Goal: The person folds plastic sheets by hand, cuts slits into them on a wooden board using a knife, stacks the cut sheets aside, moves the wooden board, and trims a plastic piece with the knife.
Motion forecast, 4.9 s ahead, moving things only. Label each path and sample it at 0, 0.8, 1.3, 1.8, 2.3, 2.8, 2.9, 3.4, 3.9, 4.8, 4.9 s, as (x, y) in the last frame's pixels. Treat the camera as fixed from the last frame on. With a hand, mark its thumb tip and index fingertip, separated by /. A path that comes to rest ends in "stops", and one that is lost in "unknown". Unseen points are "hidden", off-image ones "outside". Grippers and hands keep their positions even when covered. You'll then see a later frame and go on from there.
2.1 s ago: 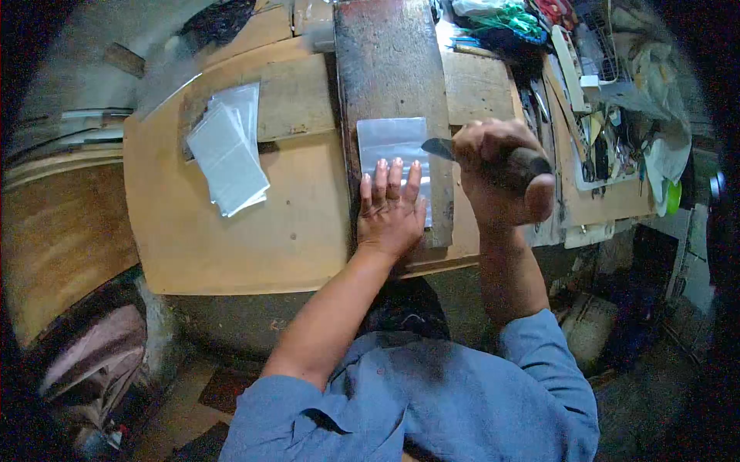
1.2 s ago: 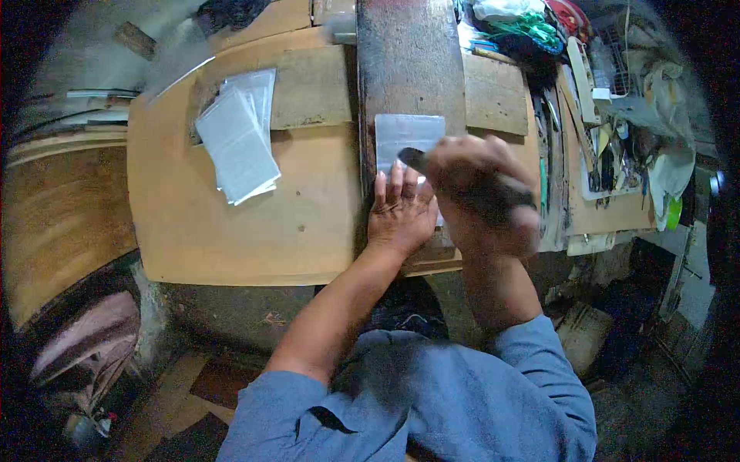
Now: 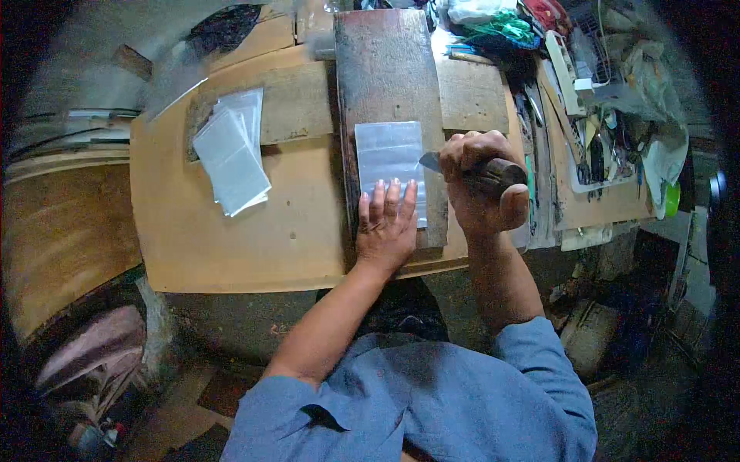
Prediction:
knife with dark wooden handle: (472, 170) (399, 192) (443, 193) (468, 189) (480, 186) (458, 214) (428, 223) (420, 217) (457, 211) (475, 208) (473, 209)
left hand: (413, 214)/(414, 185) (410, 212)/(407, 192) (411, 213)/(407, 189) (410, 212)/(411, 183) (410, 214)/(412, 185) (408, 222)/(409, 197) (411, 227)/(405, 209) (408, 225)/(402, 209) (406, 221)/(407, 198) (420, 257)/(407, 215) (420, 258)/(407, 215)
right hand: (531, 194)/(468, 152) (453, 219)/(399, 178) (505, 221)/(440, 168) (545, 225)/(480, 182) (540, 215)/(478, 175) (550, 271)/(478, 212) (513, 265)/(441, 213) (480, 264)/(418, 199) (529, 256)/(459, 193) (535, 242)/(479, 190) (536, 249)/(479, 192)

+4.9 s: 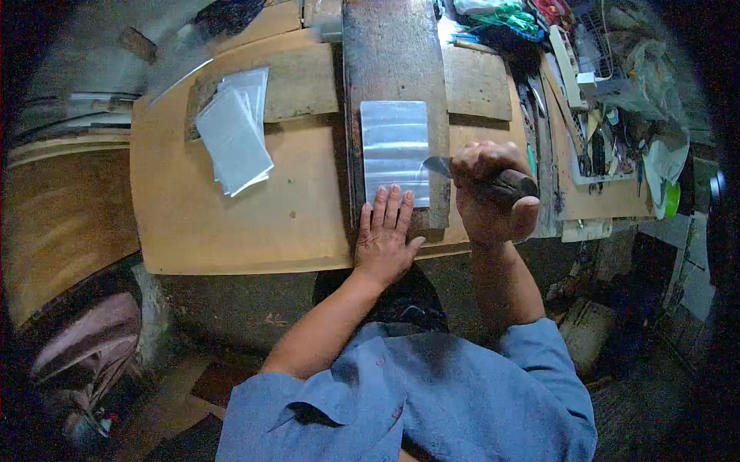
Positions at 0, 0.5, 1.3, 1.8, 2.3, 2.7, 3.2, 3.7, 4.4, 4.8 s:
knife with dark wooden handle: (480, 177) (410, 195) (471, 199) (479, 194) (434, 232) (429, 225) (473, 216) (483, 214) (420, 218) (446, 222)
left hand: (421, 240)/(409, 195) (416, 245)/(403, 205) (420, 239)/(408, 194) (421, 244)/(411, 200) (418, 249)/(407, 213) stops
right hand: (544, 216)/(486, 162) (464, 232)/(412, 174) (541, 232)/(484, 181) (534, 228)/(481, 182) (504, 290)/(438, 224) (499, 293)/(433, 225) (536, 263)/(484, 206) (533, 251)/(483, 203) (472, 263)/(419, 213) (500, 273)/(446, 215)

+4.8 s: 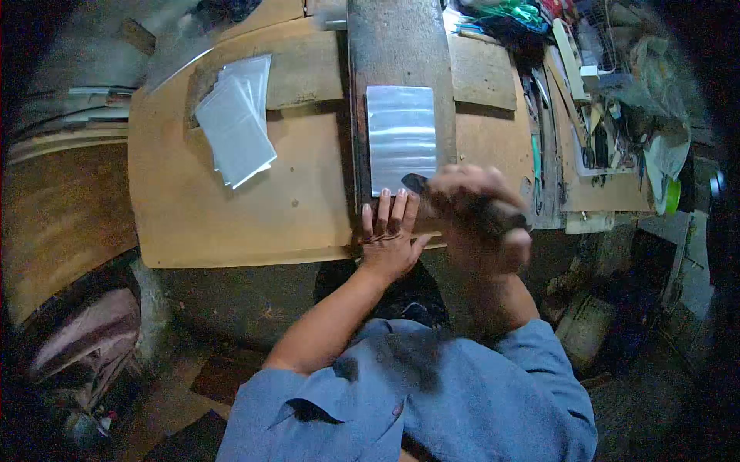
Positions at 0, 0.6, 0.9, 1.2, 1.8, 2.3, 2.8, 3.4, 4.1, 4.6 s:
knife with dark wooden handle: (462, 202) (497, 211) (498, 203) (495, 207) (444, 235) (439, 219) (484, 226) (503, 221) (439, 223) (450, 215)
left hand: (425, 237)/(414, 197) (427, 234)/(416, 194) (425, 232)/(417, 190) (389, 168)/(407, 131) (382, 173)/(398, 131) stops
right hand: (519, 254)/(462, 196) (552, 245)/(501, 194) (557, 242)/(501, 200) (545, 250)/(492, 200) (461, 263)/(427, 209) (487, 263)/(439, 219) (559, 281)/(487, 213) (560, 281)/(509, 219) (489, 274)/(430, 221) (521, 253)/(449, 201)

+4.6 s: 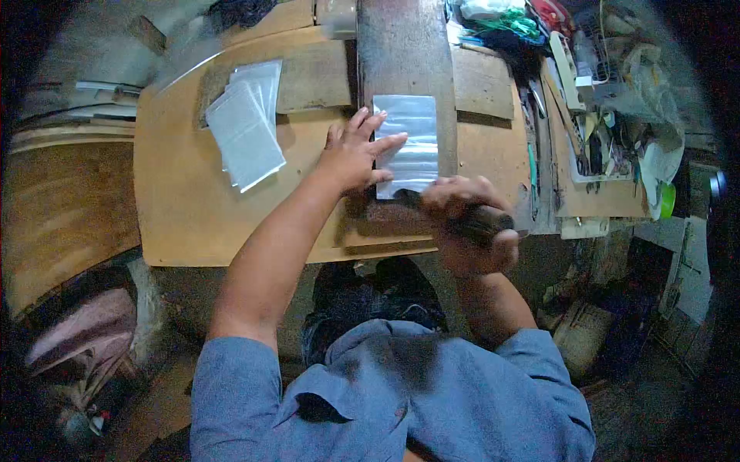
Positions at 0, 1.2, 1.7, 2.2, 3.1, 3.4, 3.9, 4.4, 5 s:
knife with dark wooden handle: (453, 211) (479, 238) (496, 164) stops
folded translucent plastic sheet: (406, 147) (410, 172) (407, 205) (404, 223) (426, 235) (422, 215) (406, 169) (404, 160) (410, 149)
left hand: (387, 179)/(402, 137) (396, 173)/(427, 184) (395, 201)/(393, 180) (389, 218)/(397, 205) (416, 216)/(427, 208) (414, 193)/(420, 191) (392, 141)/(392, 141) (386, 129)/(385, 129) (431, 158)/(427, 127)
right hand: (519, 242)/(453, 198) (423, 235)/(427, 221) (472, 138)/(483, 127) (464, 187)/(451, 170) (454, 210)/(443, 206) (459, 176)/(454, 174) (433, 124)/(432, 130) (433, 117)/(432, 121) (445, 109)/(449, 112)

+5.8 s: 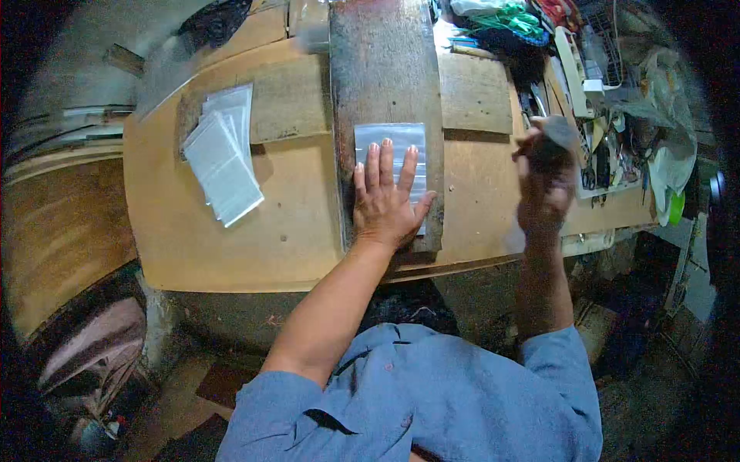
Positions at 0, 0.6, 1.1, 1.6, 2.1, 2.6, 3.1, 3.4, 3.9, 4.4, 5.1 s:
knife with dark wooden handle: (543, 144) (421, 162) (402, 156) (454, 148) (476, 150) (432, 173) (415, 186) (418, 173) (465, 165) (458, 162) (440, 183)
left hand: (430, 193)/(414, 150) (426, 195)/(409, 156) (419, 198)/(411, 159) (428, 196)/(412, 153) (428, 195)/(417, 156) (424, 199)/(411, 169) (428, 188)/(412, 152) (423, 196)/(409, 168) (429, 196)/(416, 161) (427, 197)/(416, 159) (423, 200)/(413, 180)
right hand: (526, 153)/(536, 127) (513, 226)/(425, 123) (449, 197)/(398, 133) (533, 201)/(485, 117) (560, 202)/(491, 129) (519, 242)/(444, 136) (482, 264)/(415, 163) (479, 217)/(419, 151) (545, 228)/(484, 154) (537, 226)/(464, 139) (543, 251)/(466, 179)

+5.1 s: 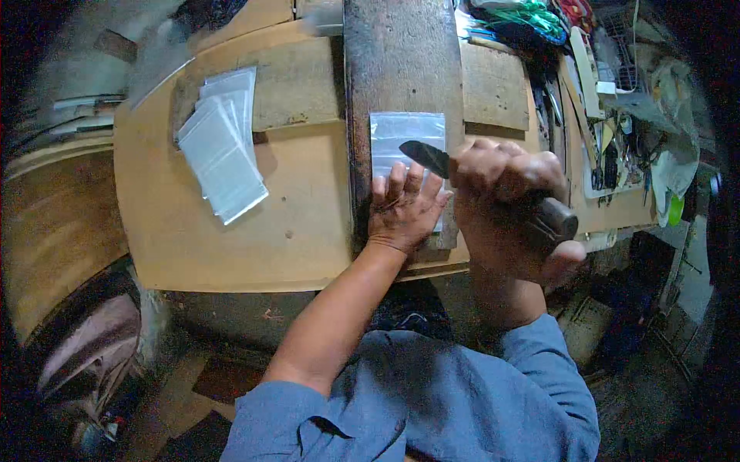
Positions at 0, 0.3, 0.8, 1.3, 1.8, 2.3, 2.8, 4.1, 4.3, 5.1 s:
knife with dark wooden handle: (486, 185) (448, 188) (499, 195) (528, 192) (524, 217) (454, 219) (501, 224) (467, 246) (447, 248) (510, 239)
left hand: (442, 196)/(432, 175) (437, 194)/(432, 167) (443, 194)/(433, 177) (446, 195)/(441, 163) (432, 219)/(436, 193) (426, 224)/(422, 203) (430, 218)/(435, 192) (431, 222)/(429, 198) (440, 229)/(435, 200) (428, 218)/(434, 190)
right hand: (597, 265)/(520, 183) (536, 267)/(461, 175) (585, 255)/(507, 179) (605, 258)/(547, 189) (592, 294)/(536, 207) (537, 283)/(460, 194) (581, 295)/(523, 212) (560, 327)/(487, 238) (517, 325)/(456, 238) (569, 296)/(517, 226)

